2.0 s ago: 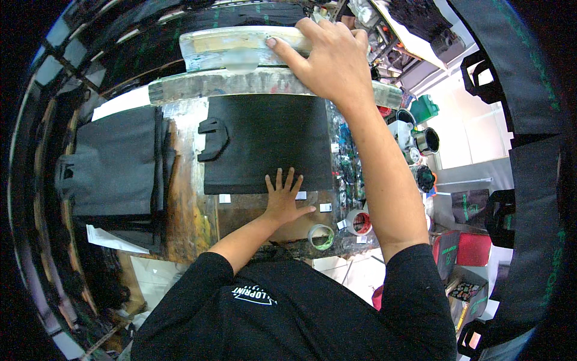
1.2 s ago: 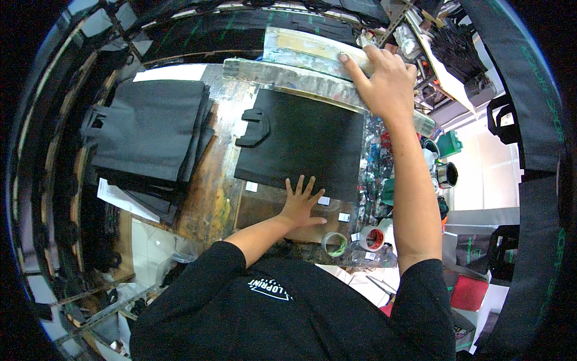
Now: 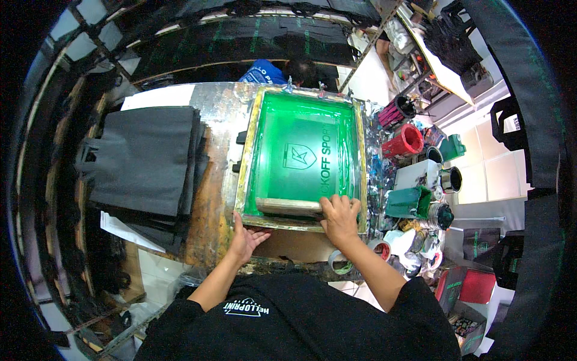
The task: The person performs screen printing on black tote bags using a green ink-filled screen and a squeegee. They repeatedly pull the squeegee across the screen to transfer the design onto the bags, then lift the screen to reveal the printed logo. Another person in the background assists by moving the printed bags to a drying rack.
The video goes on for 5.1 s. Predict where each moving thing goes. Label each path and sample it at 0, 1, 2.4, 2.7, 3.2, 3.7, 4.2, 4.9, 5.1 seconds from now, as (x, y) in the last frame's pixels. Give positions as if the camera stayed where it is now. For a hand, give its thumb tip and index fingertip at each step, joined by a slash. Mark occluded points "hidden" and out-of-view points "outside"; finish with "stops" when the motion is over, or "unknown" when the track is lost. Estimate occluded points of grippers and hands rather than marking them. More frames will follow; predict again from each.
wooden squeegee: (302, 208) (312, 106) (296, 213) (294, 208) (302, 218) (325, 118) (332, 84) (328, 79) (320, 75)
green-inked screen frame: (304, 155) (306, 158) (306, 158) (306, 158) (305, 159) (314, 137) (320, 116) (315, 109) (312, 105)
black tote bag: (313, 196) (313, 196) (313, 196) (313, 196) (313, 196) (313, 196) (304, 166) (217, 154) (171, 148)
left hand: (233, 211)/(253, 214) (261, 186)/(254, 199) (290, 216)/(274, 209) (277, 222)/(262, 197) (252, 232)/(235, 204) (244, 160)/(206, 136) (250, 198)/(234, 188) (141, 149)/(132, 139) (110, 167)/(94, 166)
right hand: (324, 219)/(323, 201) (328, 118)/(327, 99) (317, 215)/(315, 207) (315, 218)/(312, 204) (319, 231)/(316, 216) (331, 129)/(356, 113) (340, 86)/(366, 77) (340, 81)/(365, 75) (340, 78)/(365, 74)

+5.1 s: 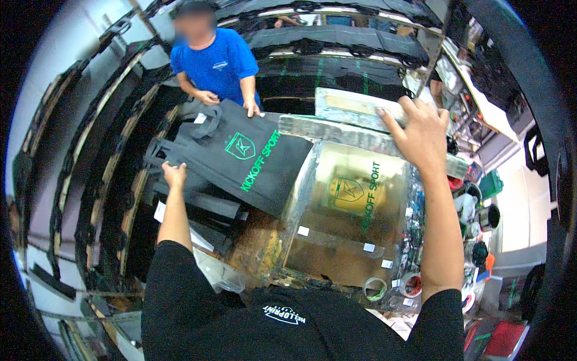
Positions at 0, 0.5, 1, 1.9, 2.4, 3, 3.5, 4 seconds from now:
wooden squeegee: (371, 112) (379, 114) (376, 122) (374, 119) (382, 117) (377, 116) (359, 208) (353, 217)
green-inked screen frame: (370, 139) (378, 141) (375, 144) (376, 148) (383, 147) (375, 144) (361, 187) (362, 187)
black tote bag: (248, 160) (252, 117) (252, 117) hidden hidden hidden hidden hidden
black tote bag: (191, 167) (191, 167) (212, 166) (332, 189) (360, 198) (359, 192) (293, 176) (293, 176)
left hand: (189, 162)/(174, 158) (239, 206)/(228, 190) (235, 200)/(231, 190) (345, 244)/(345, 218) (364, 268)/(371, 234) (367, 264)/(371, 234) (284, 214)/(311, 219) (293, 229)/(307, 235)
right hand: (385, 114)/(406, 112) (393, 115)/(413, 112) (389, 126)/(408, 119) (386, 121)/(408, 118) (385, 114)/(409, 113) (386, 119)/(409, 118) (376, 226)/(380, 203) (371, 232)/(371, 216)

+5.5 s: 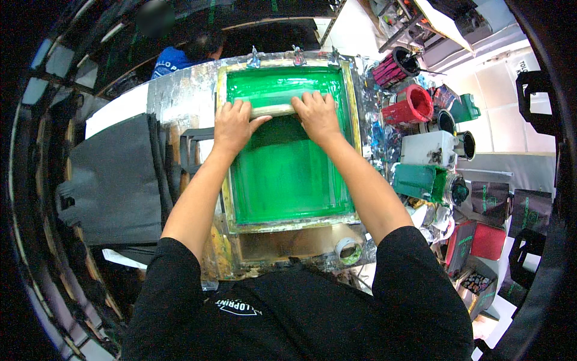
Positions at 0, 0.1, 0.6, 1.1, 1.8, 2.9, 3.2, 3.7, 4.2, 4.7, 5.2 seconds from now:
wooden squeegee: (275, 111) (276, 125) (285, 202) (289, 211) (298, 149) (275, 32) (264, 33) (281, 46) (282, 49) (287, 49) (292, 40)
green-inked screen frame: (287, 144) (287, 144) (287, 144) (287, 144) (300, 136) (291, 73) (283, 73) (299, 79) (296, 78) (296, 87) (299, 75)
black tote bag: (194, 149) (194, 149) (194, 149) (194, 149) (194, 149) (185, 152) (142, 158) (109, 128) (109, 128) hidden hidden
black tote bag: (115, 179) (115, 179) (115, 179) (115, 179) (115, 179) (115, 179) (115, 179) (115, 179) (124, 174) (236, 152) (284, 143)
left hand: (267, 118)/(245, 113) (268, 133)/(246, 128) (277, 211)/(256, 207) (249, 224)/(224, 203) (204, 191)/(152, 168) (98, 186)/(101, 190) (89, 207)/(88, 213) (161, 218)/(139, 207) (164, 200)/(161, 194) (300, 224)/(286, 187) (345, 216)/(332, 179)
right hand: (302, 109)/(296, 103) (303, 123)/(298, 117) (311, 199)/(306, 192) (311, 218)/(303, 209) (307, 160)/(336, 111) (306, 32)/(353, 22) (306, 37)/(353, 26) (311, 52)/(356, 41) (307, 49)/(350, 39) (306, 48)/(351, 29) (303, 34)/(352, 18)

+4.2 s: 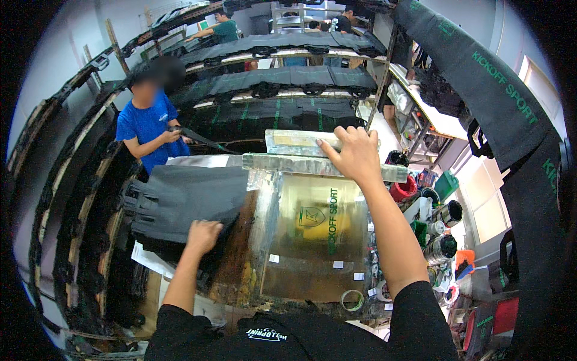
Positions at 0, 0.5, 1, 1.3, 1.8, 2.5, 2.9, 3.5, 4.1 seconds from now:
wooden squeegee: (314, 143) (315, 143) (317, 141) (316, 141) (313, 148) (312, 246) (308, 223) (321, 174) (317, 180)
green-inked screen frame: (322, 166) (322, 170) (323, 164) (322, 164) (321, 172) (318, 216) (317, 215) (318, 222) (315, 215)
black tote bag: (194, 203) (278, 220) (313, 222) (316, 223) (251, 211) stops
left hand: (221, 227)/(218, 226) (314, 280)/(309, 250) (352, 278)/(345, 250) (357, 278)/(349, 249) (319, 244)/(309, 221) (254, 254)/(274, 259) (251, 253)/(272, 262) (258, 259)/(277, 280) (308, 183)/(292, 175)
right hand: (321, 143)/(340, 141) (320, 142)/(340, 136) (320, 137)/(340, 132) (319, 140)/(339, 130) (317, 150)/(339, 143) (330, 259)/(330, 238) (328, 233)/(324, 219) (334, 182)/(333, 166) (339, 186)/(335, 178)

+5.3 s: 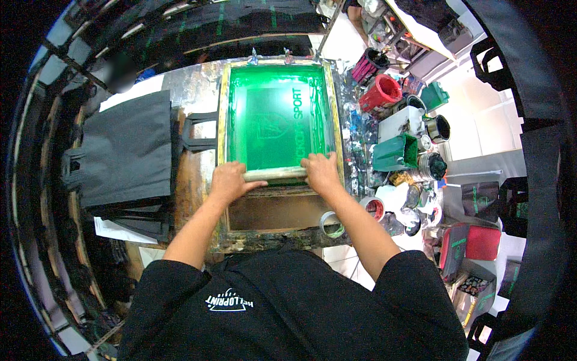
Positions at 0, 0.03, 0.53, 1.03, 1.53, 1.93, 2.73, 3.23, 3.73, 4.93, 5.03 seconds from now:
wooden squeegee: (275, 174) (274, 176) (278, 184) (278, 179) (268, 58) (271, 31) (268, 40) (272, 51) (272, 48) (297, 18) (298, 17)
green-inked screen frame: (278, 122) (278, 122) (278, 122) (280, 125) (282, 87) (285, 69) (276, 69) (281, 73) (285, 70) (292, 48) (294, 47)
black tote bag: (199, 132) (199, 132) (199, 132) (199, 132) (199, 132) (281, 131) (214, 119) (153, 138) (153, 138) hidden hidden
left hand: (265, 186)/(239, 176) (265, 187)/(239, 177) (244, 203)/(221, 177) (233, 202)/(213, 179) (202, 116)/(166, 102) (239, 172)/(217, 165) (143, 125)/(142, 115) (132, 181)/(115, 183) (263, 243)/(246, 220) (167, 169)/(152, 160) (170, 170)/(153, 159)
right hand: (308, 178)/(304, 166) (308, 179)/(304, 167) (305, 194)/(299, 179) (306, 187)/(298, 171) (287, 58)/(314, 47) (290, 30)/(320, 26) (287, 42)/(314, 32) (289, 52)/(315, 42) (294, 51)/(317, 40) (324, 15)/(341, 14) (329, 14)/(343, 9)

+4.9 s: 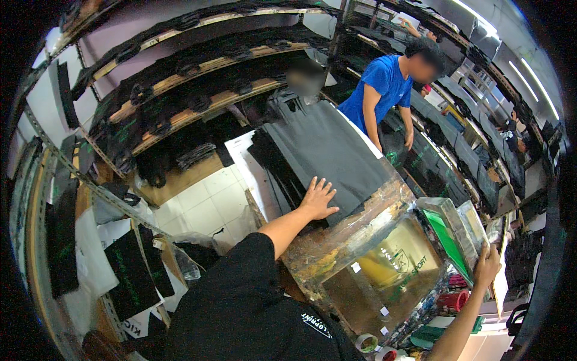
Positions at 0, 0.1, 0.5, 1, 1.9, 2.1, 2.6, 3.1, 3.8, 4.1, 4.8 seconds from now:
wooden squeegee: (475, 233) (476, 233) (473, 232) (475, 229) (475, 233) (475, 232) (419, 271) (385, 286) (415, 249) (423, 237) (426, 236)
green-inked screen frame: (449, 236) (451, 237) (452, 239) (454, 239) (450, 244) (452, 244) (417, 260) (402, 265) (391, 267) (385, 269) (397, 267)
black tote bag: (326, 158) (328, 158) (327, 159) (373, 231) (393, 269) (395, 267) (378, 217) stops
left hand: (337, 209)/(333, 189) (338, 211)/(334, 190) (328, 200)/(327, 192) (384, 276)/(384, 262) (363, 326)/(381, 305) (362, 326)/(381, 304) (378, 227)/(385, 242) (356, 250)/(349, 262) (350, 253)/(336, 265) (344, 252)/(328, 266) (419, 234)/(419, 220)
right hand: (485, 245)/(488, 249) (487, 246)/(491, 247) (483, 247)/(488, 251) (481, 240)/(486, 248) (482, 240)/(487, 247) (481, 241)/(485, 249) (421, 290)/(437, 283) (391, 305)/(403, 294) (421, 264)/(427, 257) (427, 252)/(436, 242) (430, 250)/(433, 244)

